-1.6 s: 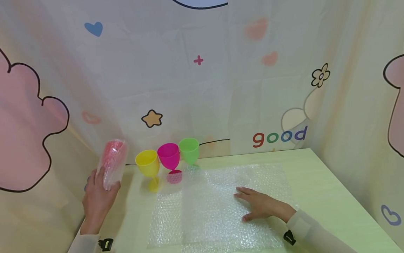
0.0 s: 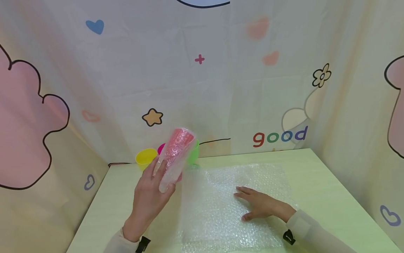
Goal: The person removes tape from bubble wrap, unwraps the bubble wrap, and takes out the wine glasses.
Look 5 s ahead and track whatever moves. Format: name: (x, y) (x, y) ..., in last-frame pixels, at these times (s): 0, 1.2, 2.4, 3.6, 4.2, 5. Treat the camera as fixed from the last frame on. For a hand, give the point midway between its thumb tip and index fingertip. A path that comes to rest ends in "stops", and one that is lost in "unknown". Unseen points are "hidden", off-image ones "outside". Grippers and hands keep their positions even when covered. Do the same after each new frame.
red plastic wine glass: (174, 156) (207, 181) (211, 191) (215, 193) stops
clear bubble wrap sheet: (175, 160) (208, 184) (212, 193) (216, 198) stops
left hand: (175, 170) (206, 186) (214, 196) (216, 195) (221, 195) (223, 195)

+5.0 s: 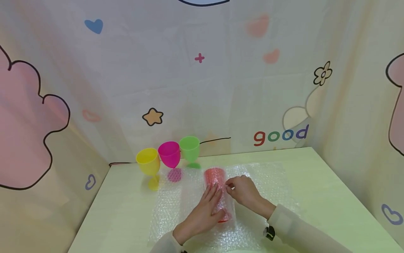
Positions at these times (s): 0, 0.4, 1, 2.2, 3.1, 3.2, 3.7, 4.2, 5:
right hand: (226, 183) (225, 180) (225, 182) (224, 175) (234, 179) (234, 178) (228, 170) (230, 172) (233, 171)

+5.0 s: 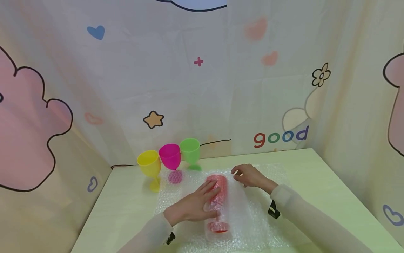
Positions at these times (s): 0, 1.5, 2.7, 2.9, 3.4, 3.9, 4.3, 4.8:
red plastic wine glass: (218, 201) (212, 199) (212, 203) (211, 203) (210, 203) (210, 205) (209, 205) (205, 204)
left hand: (221, 194) (223, 188) (229, 191) (228, 192) (224, 192) (225, 191) (226, 193) (217, 192)
right hand: (233, 173) (232, 173) (225, 172) (227, 172) (233, 172) (225, 169) (229, 170) (241, 169)

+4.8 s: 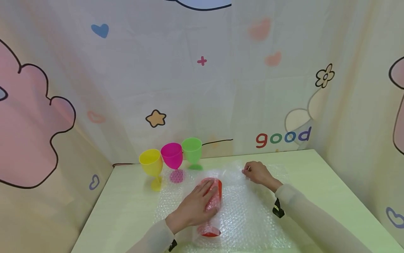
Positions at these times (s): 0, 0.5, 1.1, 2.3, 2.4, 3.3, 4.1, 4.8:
red plastic wine glass: (211, 204) (209, 204) (205, 204) (228, 208) stops
clear bubble wrap sheet: (222, 207) (220, 206) (218, 206) (216, 208) (215, 208) (211, 207) stops
left hand: (219, 192) (215, 192) (203, 191) (192, 194) (195, 190) (188, 205) (188, 210) unknown
right hand: (242, 169) (234, 182) (234, 203) (239, 204) (239, 204) (239, 203) (242, 203) (243, 202)

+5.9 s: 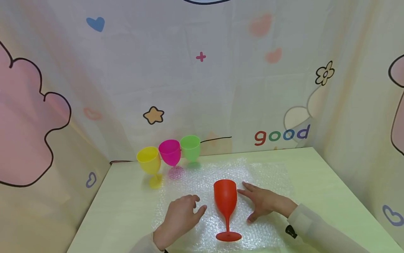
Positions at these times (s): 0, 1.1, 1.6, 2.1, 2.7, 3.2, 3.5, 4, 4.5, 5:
red plastic wine glass: (226, 206) (225, 206) (220, 202) (203, 190) (182, 178) (159, 174) (148, 174) (136, 179) (134, 184) (134, 185)
left hand: (204, 200) (229, 223) (223, 221) (207, 207) (189, 194) (171, 188) (161, 185) (151, 186) (148, 189) (148, 191)

